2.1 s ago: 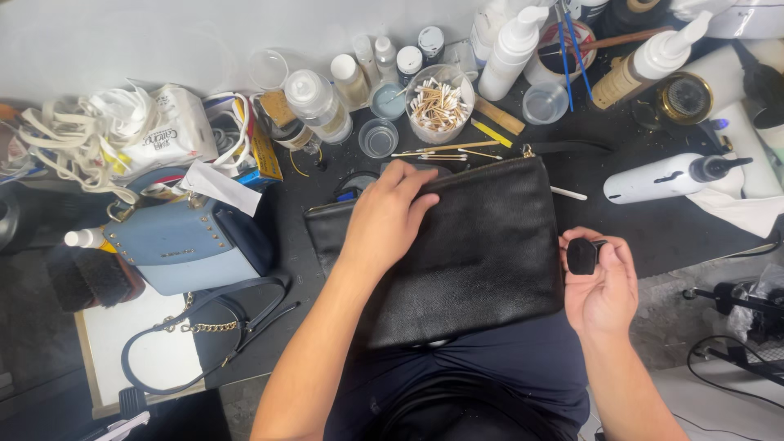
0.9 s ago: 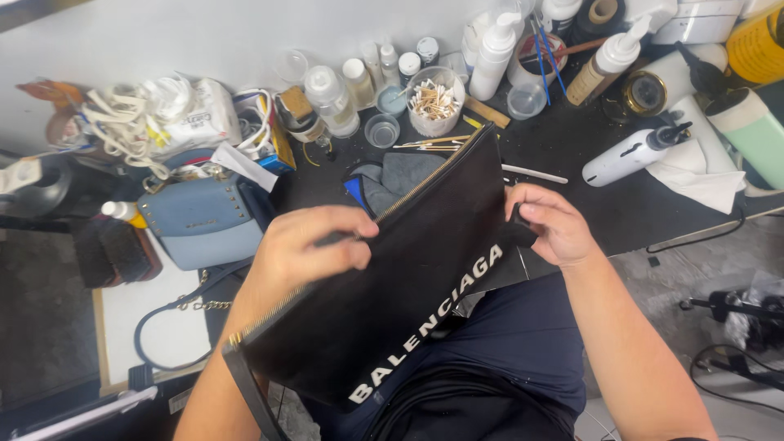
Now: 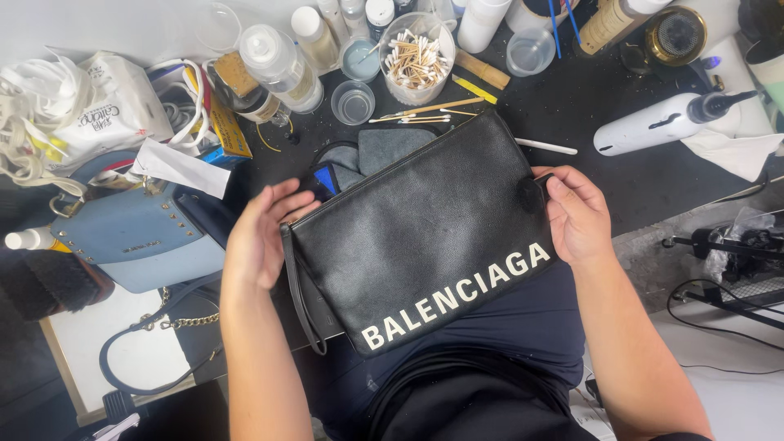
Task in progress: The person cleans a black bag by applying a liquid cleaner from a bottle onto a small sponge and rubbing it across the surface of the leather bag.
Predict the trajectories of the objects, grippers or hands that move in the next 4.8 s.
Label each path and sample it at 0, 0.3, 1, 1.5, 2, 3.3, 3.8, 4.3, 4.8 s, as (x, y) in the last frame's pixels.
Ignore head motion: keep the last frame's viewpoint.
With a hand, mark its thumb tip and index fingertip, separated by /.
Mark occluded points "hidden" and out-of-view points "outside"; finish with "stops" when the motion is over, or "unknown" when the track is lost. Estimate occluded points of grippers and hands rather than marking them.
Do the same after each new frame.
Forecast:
black Balenciaga leather pouch: (423, 233) (420, 231) (435, 208) stops
small black sponge: (533, 194) (530, 197) (532, 182) (536, 190) (457, 254) (494, 218) (567, 183) (558, 181) (552, 181)
left hand: (267, 189)/(296, 184) (308, 231)/(284, 205) (324, 200)/(295, 172) (357, 256)/(344, 235) (408, 263)/(400, 232) (409, 262)/(399, 231) (472, 294)/(464, 250) (472, 295)/(472, 258) (470, 294)/(467, 259)
right hand: (557, 180)/(542, 173) (551, 187)/(539, 178) (547, 172)/(543, 171) (548, 184)/(549, 187) (464, 270)/(460, 253) (496, 229)/(497, 211) (566, 188)/(568, 173) (556, 186)/(561, 173) (556, 189)/(566, 173)

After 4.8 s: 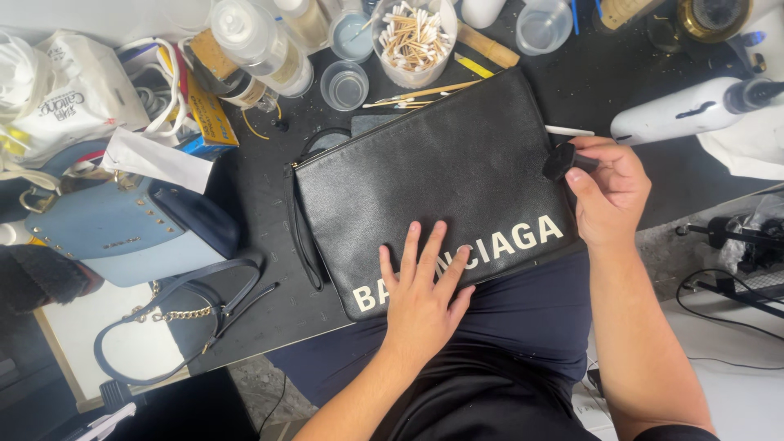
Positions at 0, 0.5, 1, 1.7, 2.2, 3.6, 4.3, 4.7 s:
small black sponge: (565, 162) (550, 163) (467, 237) (397, 219) (398, 219) (379, 208) stops
white squeeze bottle with black nozzle: (681, 110) (681, 110) (681, 110) (681, 110) (688, 112) (425, 170) (411, 168) (422, 160)
left hand: (470, 292)/(466, 255) (469, 290)/(453, 289) (466, 256)/(466, 230) (398, 232)/(396, 211) (399, 229)/(395, 212) (380, 218)/(375, 202) stops
right hand: (569, 172)/(582, 152) (553, 175)/(571, 162) (475, 247)/(477, 228) (656, 178)/(729, 160) (651, 138)/(737, 98) (438, 177)/(408, 170) (422, 178)/(398, 167) (432, 164)/(411, 158)

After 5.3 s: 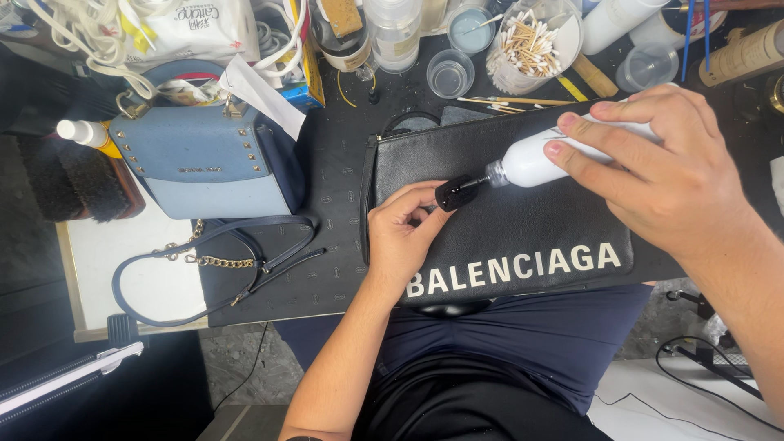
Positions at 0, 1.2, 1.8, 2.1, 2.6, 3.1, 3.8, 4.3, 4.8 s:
small black sponge: (454, 194) (476, 184) (482, 182) (477, 184) (472, 164) (432, 149) (382, 143) (436, 133) (509, 121)
white squeeze bottle with black nozzle: (578, 147) (746, 165) (724, 169) stops
left hand: (453, 204)/(451, 190) (467, 206)/(468, 185) (473, 206)/(471, 195) (467, 209)/(466, 197) (386, 197)/(371, 166) (360, 138)/(363, 120) (359, 141)/(362, 128) stops
right hand: (569, 155)/(553, 143) (714, 174)/(776, 158) (667, 227)/(724, 240) (488, 209)/(490, 185) (478, 180)/(477, 168) (449, 168)/(451, 150) (404, 159)/(400, 139) (454, 143)/(449, 123) (526, 129)/(527, 112)

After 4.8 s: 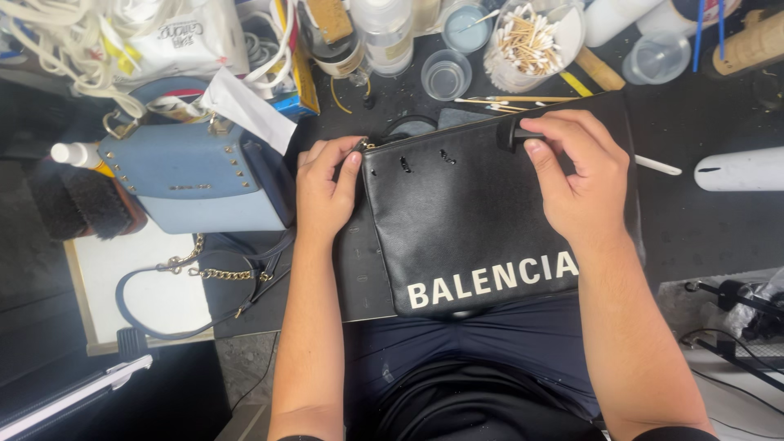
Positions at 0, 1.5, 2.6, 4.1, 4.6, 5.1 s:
small black sponge: (510, 132) (622, 124) (515, 141) (395, 179) (605, 149) (551, 147)
right hand: (528, 140)/(528, 124) (621, 127)/(628, 121) (514, 143)/(527, 135) (394, 189)/(402, 174) (606, 152)/(615, 157) (558, 142)/(576, 145)

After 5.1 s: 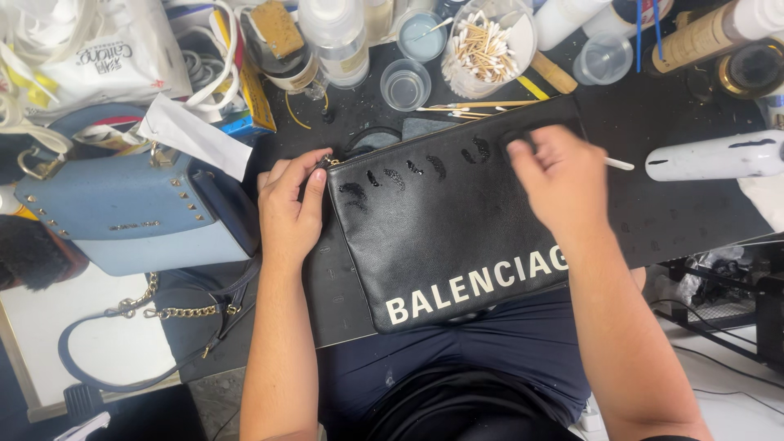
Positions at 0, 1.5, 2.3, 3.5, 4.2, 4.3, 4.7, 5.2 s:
small black sponge: (517, 146) (582, 99) (613, 101) (544, 119) (552, 108) (522, 116) (485, 133) (363, 187)
right hand: (523, 141)/(541, 142) (580, 98)/(591, 99) (612, 95)/(617, 100) (532, 118)/(549, 125) (545, 107)/(559, 114) (516, 115)/(532, 119) (482, 138)/(500, 138) (366, 188)/(383, 189)

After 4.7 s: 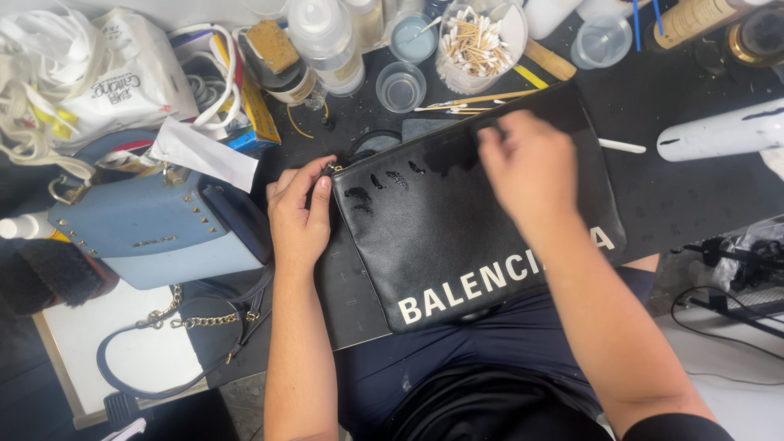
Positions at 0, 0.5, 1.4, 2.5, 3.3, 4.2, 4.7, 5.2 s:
small black sponge: (488, 129) (370, 189) (362, 180) (323, 213) (359, 185) (433, 163) (445, 149) (392, 178)
left hand: (326, 179)/(329, 160) (326, 181)/(329, 162) (324, 187)/(329, 167) (313, 186)/(314, 160) (316, 183)/(322, 173) stops
right hand: (484, 134)/(503, 133) (372, 190)/(389, 190) (357, 185)/(376, 185) (339, 228)/(331, 209) (360, 193)/(377, 190) (429, 167)/(446, 164) (449, 155)/(451, 143) (405, 187)/(409, 172)

